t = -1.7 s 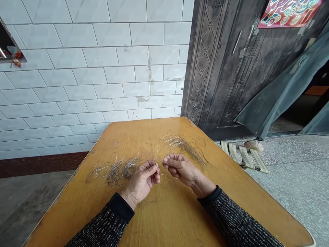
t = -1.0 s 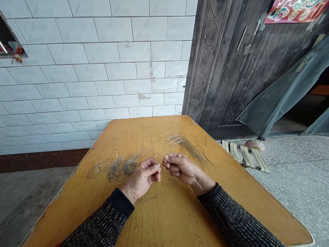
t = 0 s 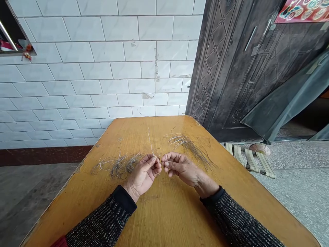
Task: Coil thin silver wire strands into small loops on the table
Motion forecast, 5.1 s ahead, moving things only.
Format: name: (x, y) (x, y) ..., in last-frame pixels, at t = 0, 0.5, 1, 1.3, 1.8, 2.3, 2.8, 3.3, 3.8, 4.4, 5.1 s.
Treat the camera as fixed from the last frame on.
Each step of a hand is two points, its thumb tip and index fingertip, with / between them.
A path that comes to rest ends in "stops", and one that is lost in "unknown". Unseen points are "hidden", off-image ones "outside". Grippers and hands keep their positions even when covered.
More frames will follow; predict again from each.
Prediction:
thin silver wire strand: (155, 155) (156, 154) (156, 153) (156, 153) (163, 161) (163, 160) (163, 158) (165, 161) (165, 163) (163, 158) (163, 159)
left hand: (157, 159)/(154, 160) (158, 160)/(155, 162) (157, 160)/(154, 161) (158, 159)/(155, 161) (162, 164)/(161, 165) (164, 164)/(161, 165) (162, 163)/(160, 164) (165, 167)/(165, 166) (165, 164)/(165, 168) (162, 162)/(162, 160) (162, 161)/(164, 166)
right hand: (165, 164)/(163, 161) (163, 164)/(164, 162) (167, 159)/(165, 159) (165, 156)/(167, 159) (166, 159)/(164, 151) (167, 156)/(168, 154) (169, 155)/(168, 153) (169, 157)/(168, 157) (168, 160)/(166, 159) (168, 158)/(164, 153) (169, 157)/(166, 157)

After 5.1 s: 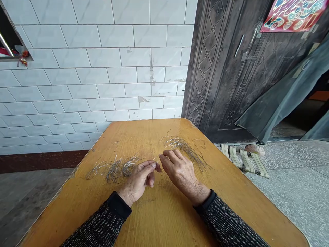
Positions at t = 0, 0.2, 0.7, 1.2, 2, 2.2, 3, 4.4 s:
left hand: (157, 164)/(159, 169) (157, 164)/(157, 167) (157, 165)/(155, 170) (156, 165)/(153, 166) (154, 162)/(151, 164) (153, 163)/(150, 164) (152, 161)/(150, 164) (152, 160)/(152, 161)
right hand: (164, 160)/(161, 160) (162, 164)/(159, 163) (160, 164)/(161, 162) (159, 162)/(163, 162) (167, 159)/(166, 164) (166, 158)/(167, 164) (167, 156)/(170, 164) (161, 157)/(164, 164)

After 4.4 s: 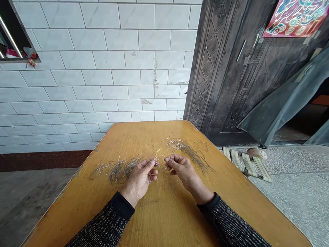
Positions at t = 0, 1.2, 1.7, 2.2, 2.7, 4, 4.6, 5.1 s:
thin silver wire strand: (160, 162) (161, 165) (164, 166) (163, 166) (162, 165) (161, 164) (163, 169) (164, 169)
left hand: (156, 161)/(156, 162) (161, 166)/(160, 168) (165, 171)/(163, 172) (163, 169)/(163, 172) (163, 168)/(161, 170) (160, 166)/(157, 170) (163, 170)/(163, 174) (163, 169)/(162, 173)
right hand: (165, 158)/(168, 165) (162, 165)/(164, 171) (165, 160)/(166, 166) (165, 164)/(164, 170) (163, 162)/(160, 167) (175, 151)/(172, 147) (167, 167)/(163, 173) (166, 164)/(168, 171)

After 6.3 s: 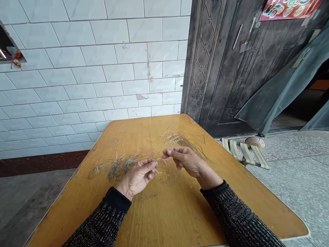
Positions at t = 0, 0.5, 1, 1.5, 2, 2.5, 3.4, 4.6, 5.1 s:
thin silver wire strand: (161, 162) (155, 153) (155, 157) (153, 160) (160, 165) (161, 162) (152, 165) (151, 167) (152, 171)
left hand: (156, 164)/(155, 164) (152, 158)/(150, 157) (152, 158)/(152, 156) (151, 158)/(149, 158) (160, 164)/(158, 167) (156, 161)/(154, 164) (142, 152)/(144, 152) (137, 152)/(139, 150) (138, 152)/(140, 151)
right hand: (168, 152)/(166, 156) (157, 160)/(156, 161) (158, 159)/(160, 165) (156, 163)/(160, 168) (161, 153)/(162, 159) (174, 142)/(173, 150) (163, 155)/(166, 160) (155, 167)/(157, 170) (158, 164)/(159, 169)

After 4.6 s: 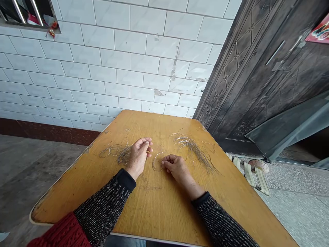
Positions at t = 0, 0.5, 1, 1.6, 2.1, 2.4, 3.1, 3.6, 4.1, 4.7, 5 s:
thin silver wire strand: hidden hidden hidden hidden hidden hidden (205, 152) (218, 145) (174, 161) (168, 151) (174, 153)
left hand: (150, 143)/(151, 141) (152, 144)/(153, 142) (159, 149)/(160, 149) (163, 153)/(163, 153) (163, 153)/(164, 154) (163, 153)/(164, 154) (164, 153)/(164, 155) (164, 153)/(165, 155) (172, 160)/(173, 162) (161, 149)/(161, 148) (165, 152)/(165, 151)
right hand: (162, 162)/(163, 165) (166, 159)/(166, 164) (211, 143)/(208, 144) (206, 150)/(200, 147) (203, 148)/(201, 146) (203, 148)/(202, 149) (210, 149)/(208, 151) (227, 139)/(221, 143) (179, 160)/(178, 165) (174, 154)/(172, 154) (182, 149)/(176, 148)

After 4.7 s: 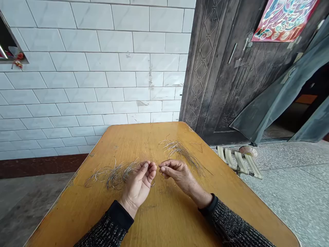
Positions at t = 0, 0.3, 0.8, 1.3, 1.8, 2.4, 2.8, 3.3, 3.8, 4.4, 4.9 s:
thin silver wire strand: (156, 165) (162, 166) (155, 156) (157, 159) (157, 162) (159, 168) (160, 168) (160, 168) (158, 168) (160, 170) (157, 163)
left hand: (149, 164)/(149, 164) (153, 167)/(153, 166) (154, 168)/(154, 166) (154, 168)/(156, 163) (154, 172)/(159, 167) (157, 175)/(161, 181) (159, 176)/(162, 181) (161, 175)/(162, 181) (159, 178)/(161, 181) (157, 177)/(156, 185) (158, 175)/(158, 180)
right hand: (162, 167)/(160, 168) (168, 161)/(163, 161) (164, 164)/(159, 162) (165, 167)/(163, 162) (166, 171)/(158, 170) (166, 174)/(161, 173) (165, 173)/(163, 175) (164, 169)/(166, 170) (162, 170)/(162, 176) (163, 170)/(165, 177) (166, 171)/(166, 177)

